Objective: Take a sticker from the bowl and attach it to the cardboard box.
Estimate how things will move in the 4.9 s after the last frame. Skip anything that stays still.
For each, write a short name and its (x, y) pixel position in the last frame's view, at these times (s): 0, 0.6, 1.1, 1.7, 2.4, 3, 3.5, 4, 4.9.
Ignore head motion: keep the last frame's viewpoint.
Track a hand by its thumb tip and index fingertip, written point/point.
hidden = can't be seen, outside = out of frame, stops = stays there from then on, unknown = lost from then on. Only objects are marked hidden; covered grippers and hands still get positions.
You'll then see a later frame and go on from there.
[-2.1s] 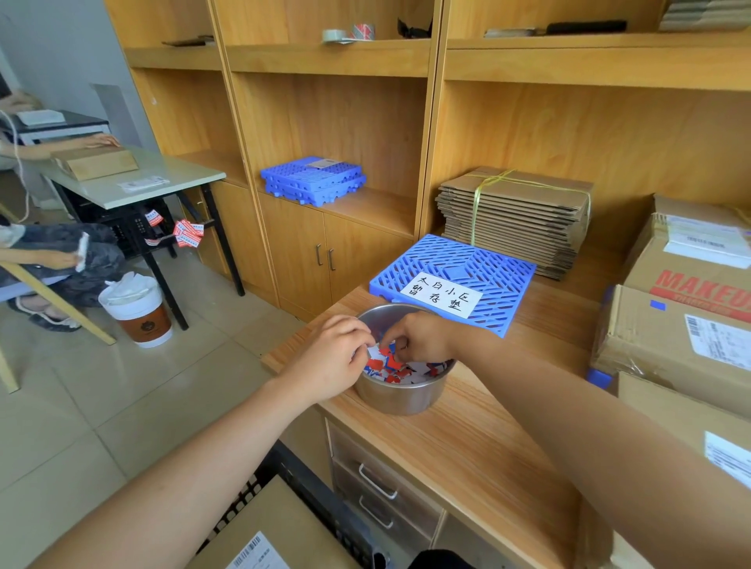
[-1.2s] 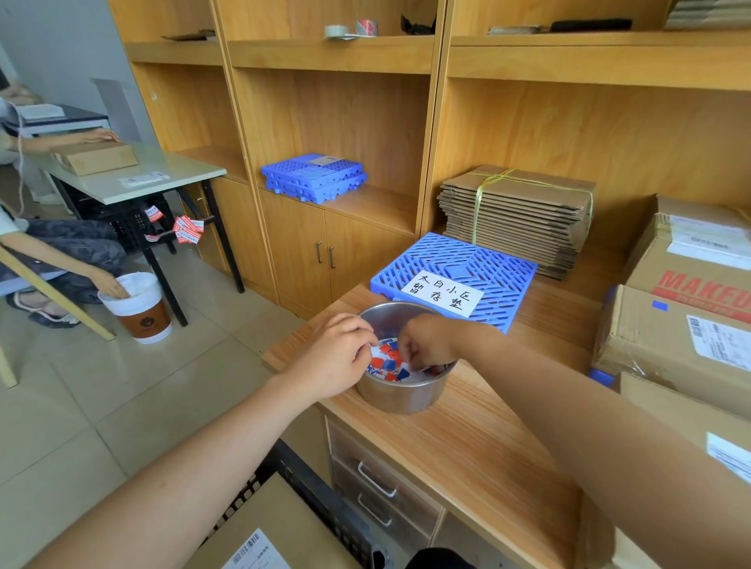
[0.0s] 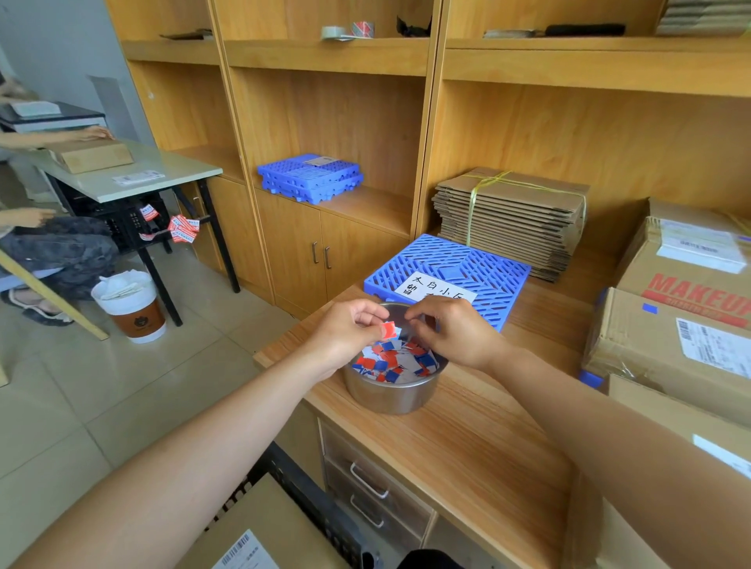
left hand: (385, 333)/(387, 319) (379, 335)/(390, 329) (373, 325)/(382, 321) (373, 323)/(381, 322) (396, 328)/(395, 318) (385, 319)/(390, 314) (385, 339)/(387, 336) (381, 331)/(397, 339) (424, 319)/(426, 331)
right hand: (416, 323)/(407, 317) (419, 343)/(416, 349) (411, 369)/(408, 361) (405, 356)/(406, 355) (409, 326)/(397, 318) (406, 337)/(401, 328) (409, 348)/(400, 347) (387, 389)/(393, 386) (448, 331)/(446, 329)

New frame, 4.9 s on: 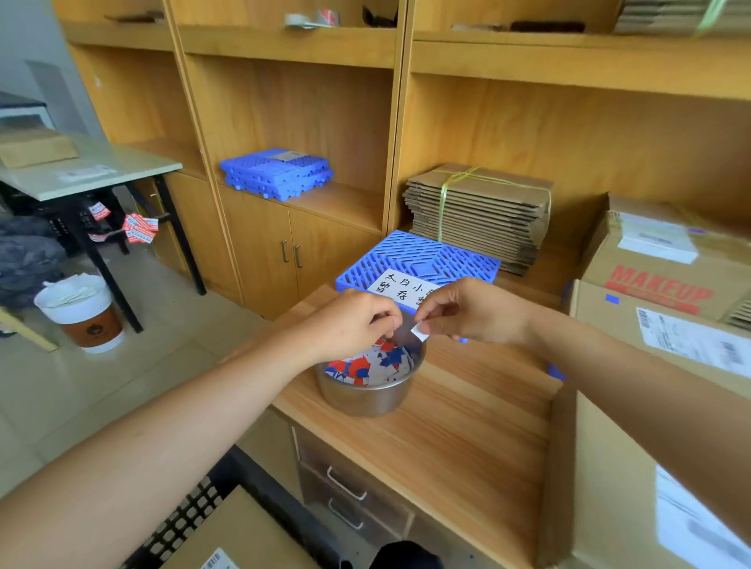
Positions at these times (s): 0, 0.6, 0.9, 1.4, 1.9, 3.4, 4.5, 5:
small white square sticker: (420, 332) (616, 411) (718, 436) outside outside outside (738, 452) (747, 456)
left hand: (397, 318)/(400, 330) (606, 415)/(608, 416) (716, 437)/(700, 441) (729, 421)/(734, 433) (750, 444)/outside outside/(748, 468) (735, 457)/(727, 459) (740, 462)/(740, 468)
right hand: (422, 329)/(420, 328) (625, 408)/(618, 397) (729, 441)/(729, 454) outside outside outside (750, 462)/outside outside

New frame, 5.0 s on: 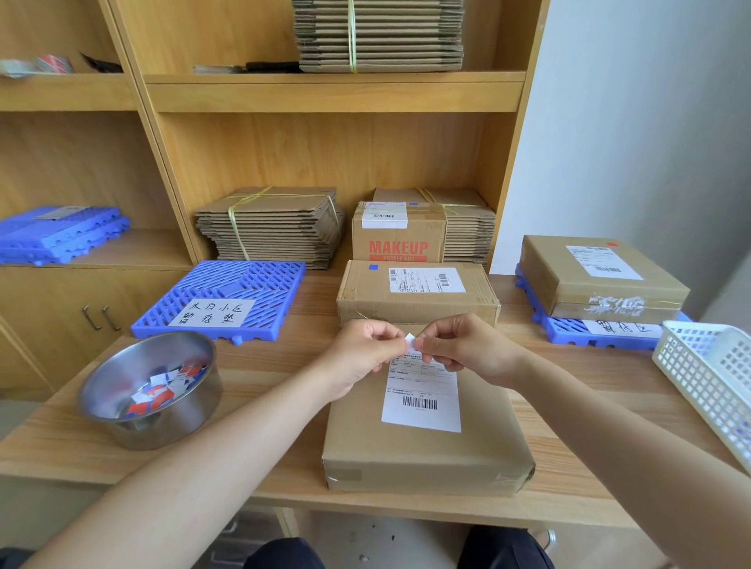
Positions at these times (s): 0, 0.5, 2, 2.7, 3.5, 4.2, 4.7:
left hand: (412, 346)/(408, 349) (408, 347)/(405, 349) (407, 346)/(412, 350) (414, 354)/(414, 351) (405, 364)/(399, 361) (409, 351)/(413, 351) (410, 340)/(412, 344)
right hand: (414, 344)/(422, 357) (408, 343)/(415, 356) (417, 346)/(426, 359) (417, 345)/(427, 356) (415, 356)/(415, 364) (422, 347)/(426, 358) (424, 335)/(424, 336)

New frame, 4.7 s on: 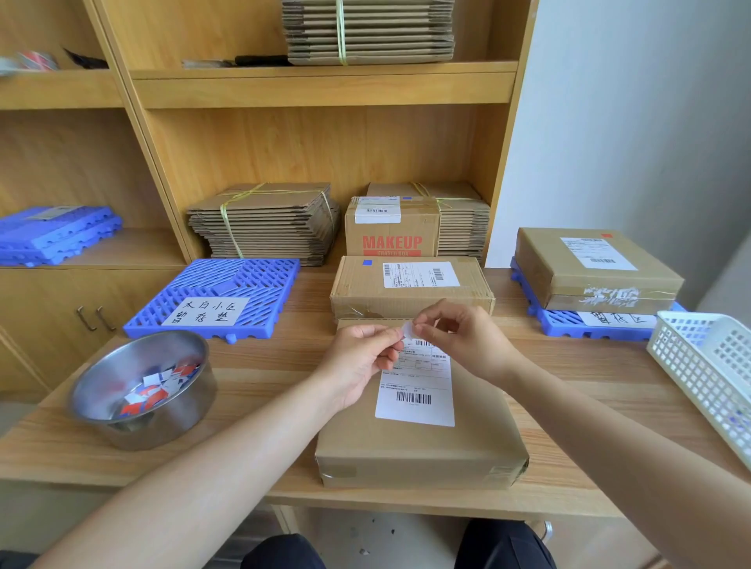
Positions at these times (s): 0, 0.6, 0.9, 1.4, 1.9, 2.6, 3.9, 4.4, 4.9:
small white square sticker: (408, 330) (460, 330) hidden hidden hidden hidden (446, 338) hidden hidden
left hand: (403, 335)/(405, 339) (474, 331)/(478, 338) (557, 340)/(561, 349) (726, 356)/(716, 364) (742, 372)/(743, 374) (467, 333)/(471, 337) (405, 324)/(409, 324) stops
right hand: (417, 330)/(417, 331) (489, 332)/(487, 338) (604, 340)/(603, 349) outside outside (530, 352)/(530, 358) (460, 335)/(453, 338) (441, 327)/(466, 318) (443, 324)/(469, 320)

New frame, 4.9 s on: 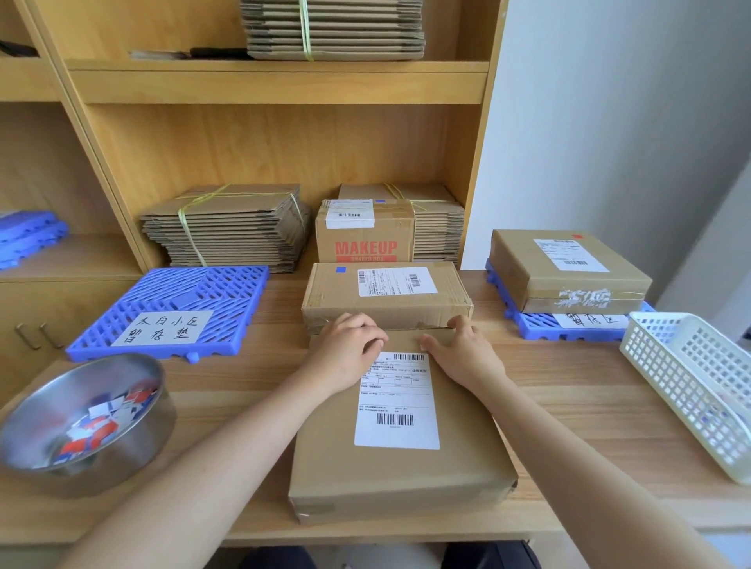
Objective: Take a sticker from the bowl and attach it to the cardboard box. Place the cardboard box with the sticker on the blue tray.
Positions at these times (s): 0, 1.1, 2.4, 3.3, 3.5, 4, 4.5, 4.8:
flat cardboard box with shipping label: (400, 420) (400, 420) (325, 393) (176, 275) (180, 286) (193, 274) (176, 274) (178, 279)
left hand: (380, 337)/(388, 337) (378, 337)/(386, 338) (282, 495)/(273, 397) (136, 318)/(137, 270) (141, 329)/(144, 280) (145, 310)/(149, 267) (108, 297)/(113, 277) (34, 345)/(49, 327)
right hand: (422, 334)/(448, 328) (425, 333)/(449, 330) (382, 478)/(365, 401) (201, 308)/(195, 268) (198, 317)/(196, 281) (191, 305)/(196, 271) (198, 282)/(203, 296) (113, 314)/(119, 329)

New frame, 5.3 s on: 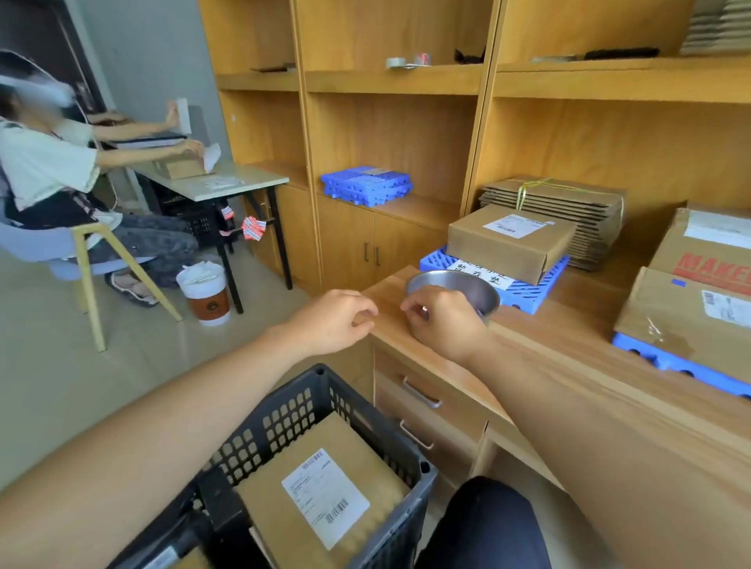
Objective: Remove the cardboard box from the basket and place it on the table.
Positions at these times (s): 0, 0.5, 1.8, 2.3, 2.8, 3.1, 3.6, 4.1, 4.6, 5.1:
tall taped cardboard box: (188, 561) (188, 561) outside outside outside (166, 568) (278, 422) (624, 336) outside outside
left hand: (368, 325)/(373, 315) (245, 457)/(259, 457) outside/(168, 556) outside/(186, 566) outside/(165, 526) (164, 564)/(172, 453) (294, 417)/(286, 315) (578, 319)/(586, 227) (736, 386)/(737, 320) (704, 404)/(720, 326)
right hand: (413, 317)/(402, 316) (295, 440)/(294, 446) outside outside (253, 556)/(207, 547) (268, 462)/(243, 442) (344, 446)/(335, 343) (650, 343)/(658, 242) outside outside

